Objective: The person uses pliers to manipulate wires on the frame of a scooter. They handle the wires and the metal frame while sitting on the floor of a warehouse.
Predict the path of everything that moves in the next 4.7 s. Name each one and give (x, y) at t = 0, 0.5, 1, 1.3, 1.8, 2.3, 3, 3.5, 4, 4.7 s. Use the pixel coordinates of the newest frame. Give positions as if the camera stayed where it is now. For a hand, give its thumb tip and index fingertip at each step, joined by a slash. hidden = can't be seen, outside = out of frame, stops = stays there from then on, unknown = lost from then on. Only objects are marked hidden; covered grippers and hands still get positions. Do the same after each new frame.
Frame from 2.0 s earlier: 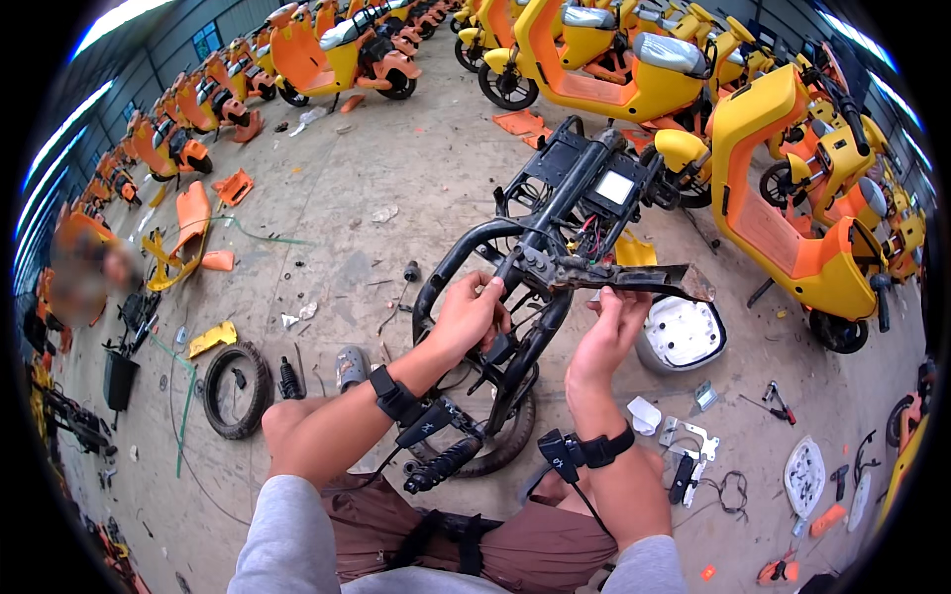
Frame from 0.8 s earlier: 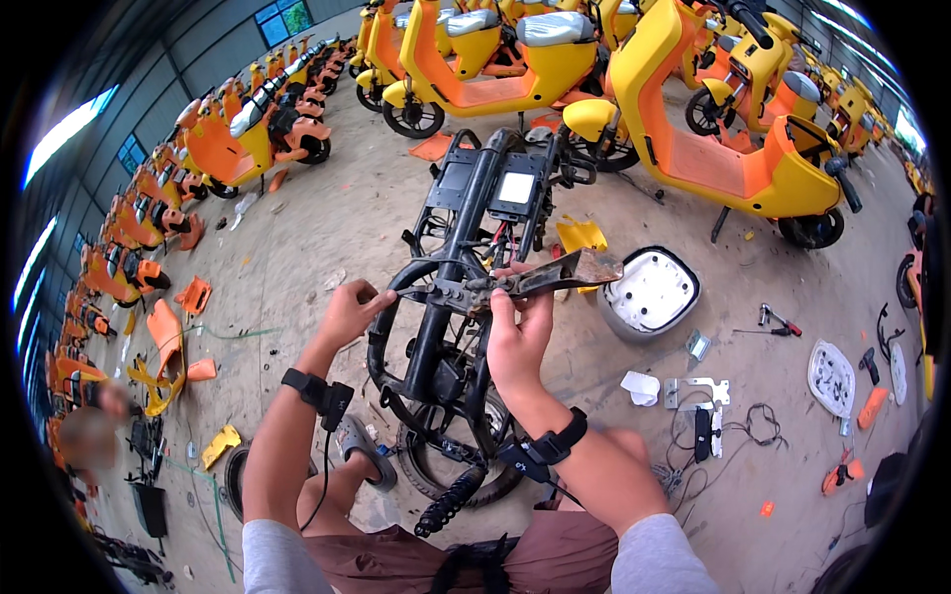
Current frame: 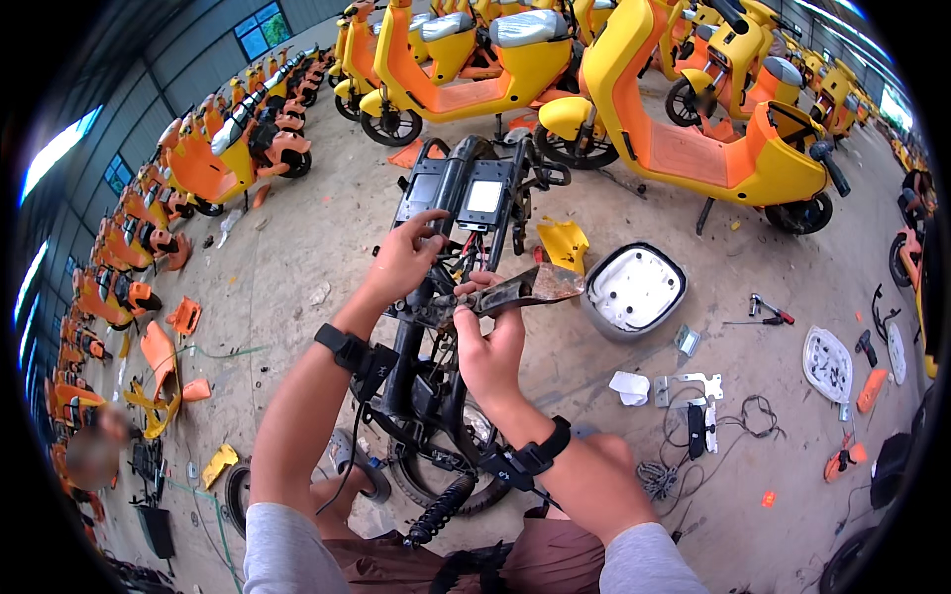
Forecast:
metal ring wrench: (426, 255) (454, 297) (431, 317) (412, 348) (359, 315) (394, 265) (413, 341) (355, 332) (368, 374) (398, 338)
left hand: (437, 241)/(443, 217) (445, 309)/(462, 279) (445, 333)/(449, 318) (432, 387)/(429, 375) (339, 318)/(336, 301) (409, 239)/(407, 213) (431, 377)/(429, 367) (318, 346)/(324, 332) (379, 417)/(388, 382) (394, 340)/(411, 348)
right hand: (462, 308)/(475, 278) (471, 304)/(477, 279) (474, 299)/(474, 282) (476, 298)/(475, 282) (467, 296)/(469, 286) (465, 294)/(466, 282) (471, 292)/(470, 283) (470, 293)/(470, 285) (484, 284)/(476, 274) (484, 288)/(477, 275)

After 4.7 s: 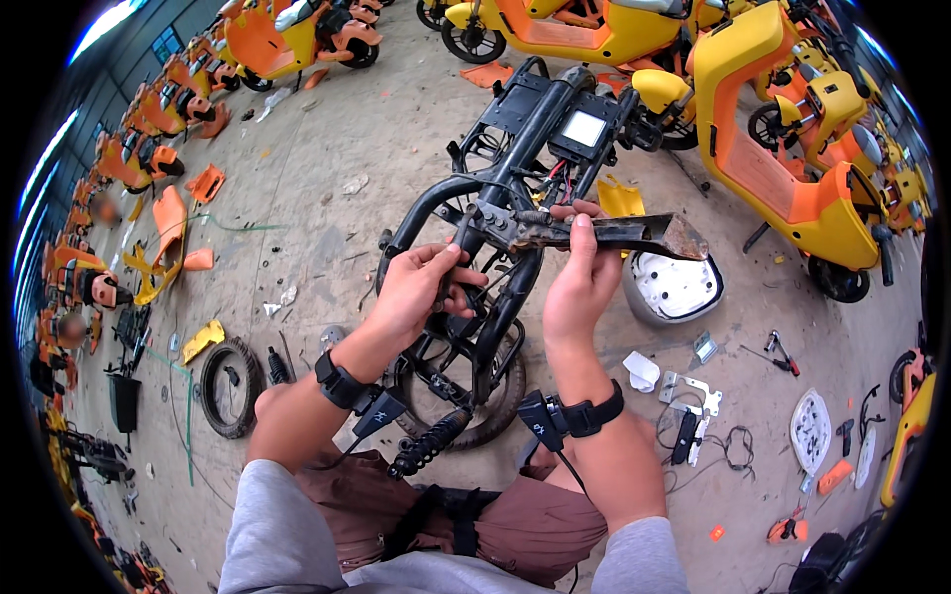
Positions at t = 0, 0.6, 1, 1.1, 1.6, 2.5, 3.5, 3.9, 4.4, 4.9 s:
metal ring wrench: (458, 245) (437, 230) (439, 194) (443, 183) (529, 184) (529, 210) (472, 253) (428, 231) (443, 176) hidden
left hand: (454, 246)/(468, 260) (431, 231)/(419, 248) (437, 176)/(428, 158) (449, 162)/(440, 142) (530, 191)/(561, 166) (514, 221)/(530, 204) (476, 285)/(464, 256) (409, 244)/(413, 245) (452, 152)/(452, 134) (534, 197)/(561, 178)

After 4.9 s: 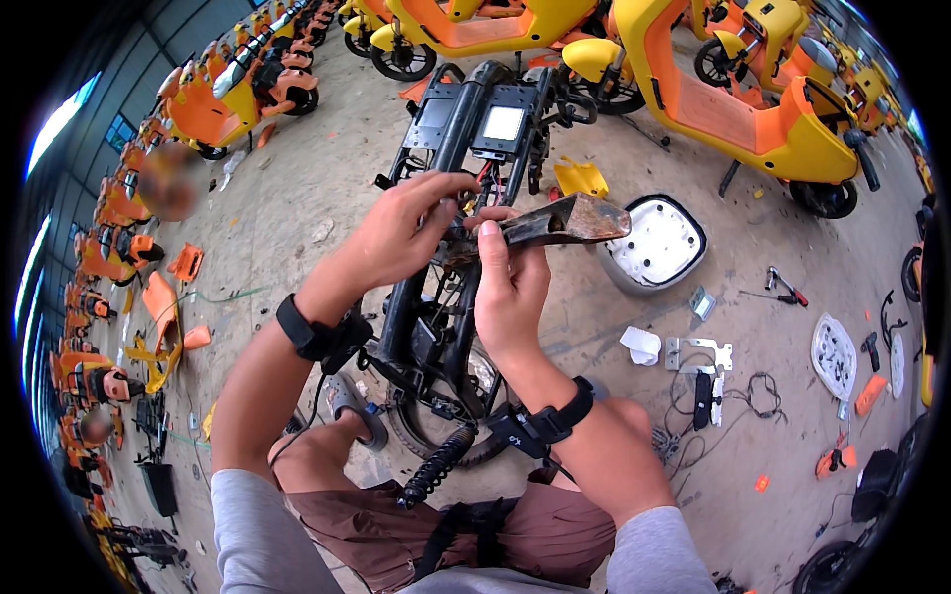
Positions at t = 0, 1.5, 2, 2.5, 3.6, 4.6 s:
metal ring wrench: hidden (419, 188) (397, 268) (405, 325) (441, 286) (384, 250)
left hand: (451, 212)/(474, 185) (412, 145)/(406, 129) (371, 279)/(366, 276) (401, 321)/(412, 317) (419, 246)/(435, 266) (386, 251)/(366, 283)
right hand: (492, 228)/(483, 220) (485, 225)/(482, 220) (496, 219)/(487, 214) (516, 218)/(500, 211) (520, 218)/(502, 210) (500, 222)/(490, 215)

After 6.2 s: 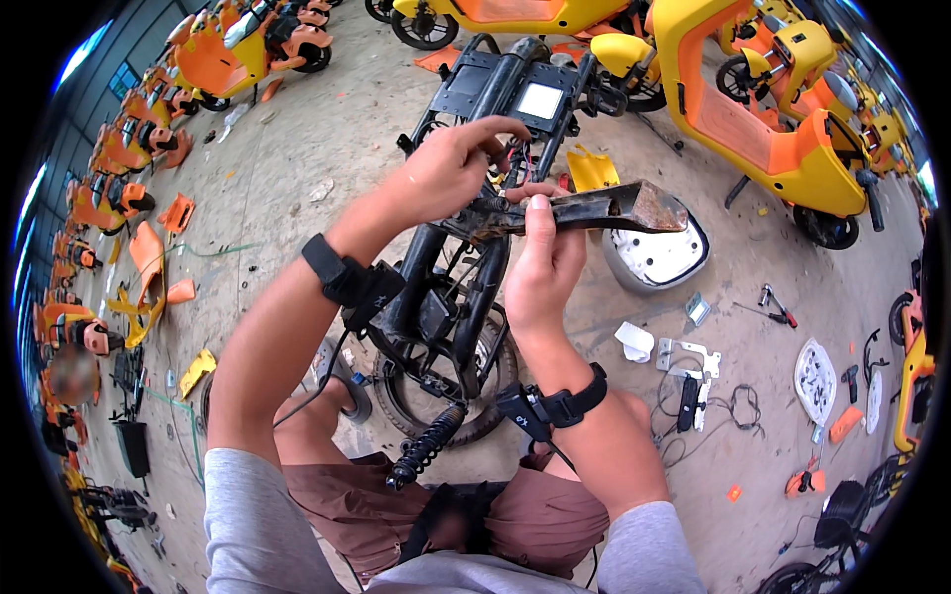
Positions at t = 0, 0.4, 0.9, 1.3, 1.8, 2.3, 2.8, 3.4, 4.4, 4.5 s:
metal ring wrench: hidden hidden (435, 249) (407, 253) (385, 205) (423, 170) (518, 164) (433, 248) (351, 315) (340, 310)
left hand: (478, 159)/(517, 133) (488, 228)/(519, 184) (450, 294)/(465, 285) (393, 292)/(400, 262) (357, 206)/(367, 193) (421, 137)/(423, 83) (511, 166)/(531, 152) (427, 275)/(448, 262) (337, 353)/(354, 332) (341, 348)/(354, 329)
right hand: (536, 201)/(524, 194) (542, 201)/(525, 190) (536, 202)/(518, 197) (539, 201)/(519, 195) (529, 201)/(518, 196) (527, 200)/(520, 194) (534, 203)/(519, 193) (533, 202)/(522, 194) (553, 229)/(553, 222) (560, 237)/(559, 235)

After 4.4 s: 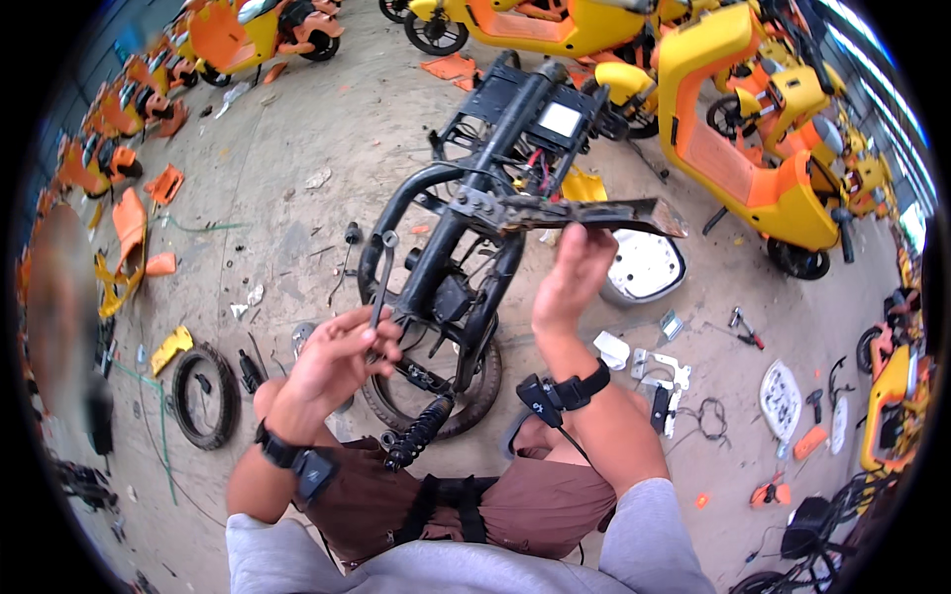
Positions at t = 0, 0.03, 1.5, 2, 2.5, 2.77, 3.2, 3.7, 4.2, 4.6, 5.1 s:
metal ring wrench: (382, 290) (371, 284) (361, 290) (379, 292) (386, 301) (392, 299) (393, 321) (494, 279) (490, 235) (499, 233) (433, 231)
left hand: (366, 325)/(382, 307) (369, 321)/(382, 304) (363, 321)/(369, 313) (377, 324)/(384, 317) (384, 332)/(392, 323) (389, 333)/(396, 325) (390, 327)/(411, 333) (447, 370)/(459, 374) (423, 370)/(431, 376) (403, 374)/(413, 380) (385, 372)/(391, 381)
right hand: (579, 231)/(576, 225) (583, 239)/(579, 238) (478, 187)/(485, 179) (481, 189)/(492, 181) (478, 190)/(490, 179) (474, 193)/(477, 183) (429, 251)/(435, 250) (481, 237)/(462, 258) (481, 212)/(469, 229) (490, 212)/(478, 231) (451, 206)/(425, 209)

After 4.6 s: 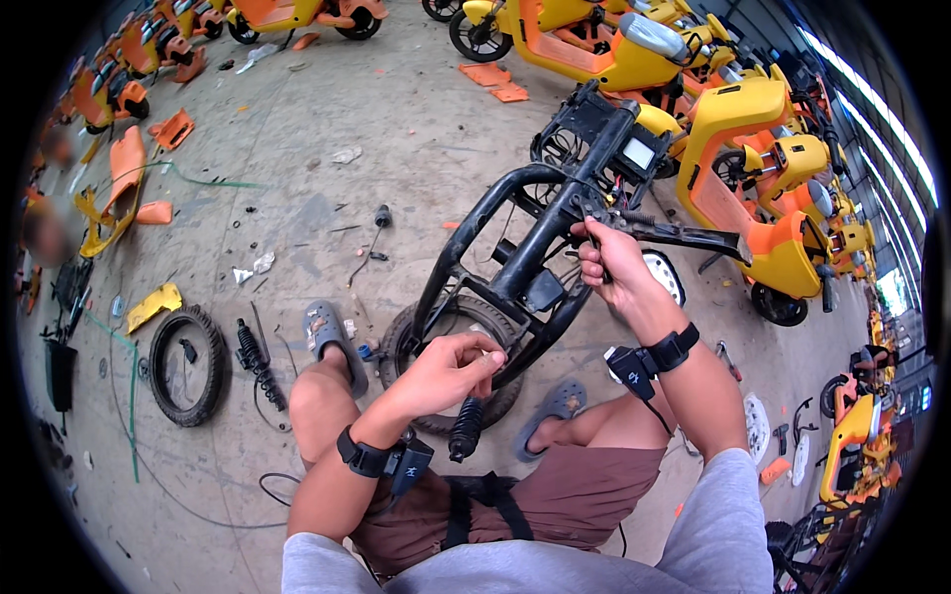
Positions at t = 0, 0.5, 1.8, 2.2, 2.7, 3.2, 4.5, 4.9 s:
metal ring wrench: (593, 238) (522, 224) (502, 288) (501, 277) (526, 246) (543, 230) (565, 247) (588, 248)
left hand: (503, 356)/(503, 364) (481, 353)/(478, 364) (501, 312)/(507, 325) (498, 291)/(505, 306) (525, 255)/(530, 266) (539, 233)/(538, 254) (568, 221)/(573, 246) (583, 227)/(594, 250)
right hand: (589, 217)/(573, 232) (545, 204)/(518, 202) (674, 264)/(673, 250) (681, 211)/(669, 215) (691, 225)/(687, 208) (702, 219)/(703, 228) (709, 227)/(711, 242) (708, 224)/(712, 241)

